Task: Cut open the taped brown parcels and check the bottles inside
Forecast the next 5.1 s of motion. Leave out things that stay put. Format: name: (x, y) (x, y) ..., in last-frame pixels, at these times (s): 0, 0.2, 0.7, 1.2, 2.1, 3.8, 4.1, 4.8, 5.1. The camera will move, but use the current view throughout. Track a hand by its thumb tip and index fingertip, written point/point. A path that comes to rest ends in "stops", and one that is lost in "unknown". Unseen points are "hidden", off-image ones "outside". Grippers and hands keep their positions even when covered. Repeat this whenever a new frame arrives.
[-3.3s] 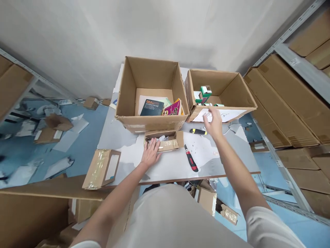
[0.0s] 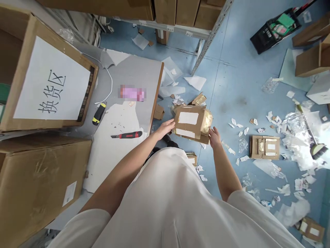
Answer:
taped brown parcel with white labels: (103, 235) (103, 235) (103, 235) (103, 238) (116, 167) (117, 166) (116, 169) (120, 167) (116, 168)
left hand: (175, 123)/(175, 120) (169, 124)/(168, 120) (104, 197)/(102, 197) outside/(113, 244) unknown
right hand: (210, 128)/(211, 126) (206, 125)/(210, 121) (120, 147)/(119, 144) (85, 244)/(81, 235) (121, 168)/(113, 154) (127, 160)/(116, 152) unknown

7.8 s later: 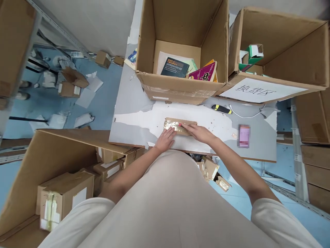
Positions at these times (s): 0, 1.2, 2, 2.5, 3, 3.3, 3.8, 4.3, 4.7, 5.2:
red and black utility knife: (185, 127) (195, 129) (206, 137) (200, 137) (206, 138) (194, 130) (194, 134) (202, 131) (204, 128) (200, 131)
left hand: (174, 141)/(177, 132) (172, 139)/(177, 133) (180, 138)/(180, 119) (181, 134)/(179, 119) (183, 133)/(177, 117) (179, 136)/(171, 125) (174, 134)/(171, 124) (168, 120)/(166, 118) (174, 135)/(169, 117) (176, 136)/(175, 117)
right hand: (192, 132)/(184, 124) (206, 132)/(192, 128) (209, 144)/(207, 134) (203, 148)/(201, 133) (206, 148)/(208, 136) (194, 131)/(193, 128) (193, 136)/(193, 134) (200, 130)/(200, 131) (204, 133)/(205, 124) (202, 140)/(202, 128)

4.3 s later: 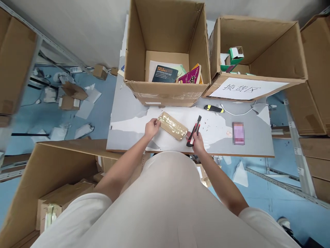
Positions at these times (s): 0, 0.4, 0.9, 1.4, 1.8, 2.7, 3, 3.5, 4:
red and black utility knife: (194, 132) (197, 128) (193, 132) (190, 130) (192, 136) (193, 135) (194, 135) (193, 130) (175, 129)
left hand: (161, 123)/(160, 121) (168, 137)/(161, 120) (171, 138)/(168, 120) (172, 137)/(168, 121) (172, 137)/(169, 121) (159, 132)/(161, 135) (159, 140)/(158, 133) (159, 132)/(160, 135) (166, 142)/(169, 136)
right hand: (193, 131)/(193, 131) (196, 133)/(197, 124) (195, 139)/(195, 128) (190, 139)/(190, 128) (195, 147)/(195, 135) unknown

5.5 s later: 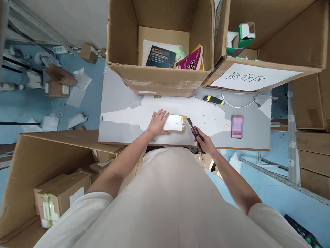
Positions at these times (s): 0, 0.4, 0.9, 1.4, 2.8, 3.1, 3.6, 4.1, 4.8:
taped brown parcel with white labels: (173, 123) (173, 122) (173, 122) (173, 121) (169, 120) (169, 125) stops
red and black utility knife: (195, 134) (198, 129) (202, 135) (195, 140) (171, 140) (173, 136) (170, 151) (185, 139) (176, 146)
left hand: (169, 134)/(169, 114) (171, 131)/(169, 113) (171, 131)/(169, 113) (171, 132)/(169, 114) (166, 128)/(159, 116) (161, 130)/(160, 122) (165, 112)/(167, 108) (158, 128)/(154, 114) (164, 134)/(165, 114)
right hand: (197, 137)/(197, 128) (197, 137)/(195, 127) (198, 143)/(195, 133) (198, 148)/(196, 137) (183, 129)/(184, 125) (183, 125)/(183, 123) (181, 138)/(179, 139) (189, 131)/(191, 125) (187, 145)/(188, 133)

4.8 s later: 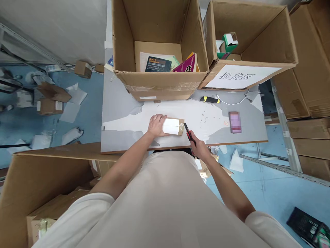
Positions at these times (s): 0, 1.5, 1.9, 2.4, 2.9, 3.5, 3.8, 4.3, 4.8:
red and black utility knife: (190, 136) (195, 128) stops
left hand: (169, 135)/(167, 117) (169, 143)/(168, 129) (169, 145)/(168, 130) (157, 133)/(158, 115) (158, 133)/(159, 113) (162, 131)/(165, 132) (164, 131)/(164, 130) (161, 137)/(156, 113) (160, 137)/(156, 112)
right hand: (193, 143)/(191, 132) (171, 125)/(171, 113) (173, 116)/(170, 112) (176, 133)/(174, 124) (178, 131)/(176, 127) (179, 129)/(177, 132) (179, 127)/(179, 131) (189, 128)/(183, 125) (177, 125)/(173, 113)

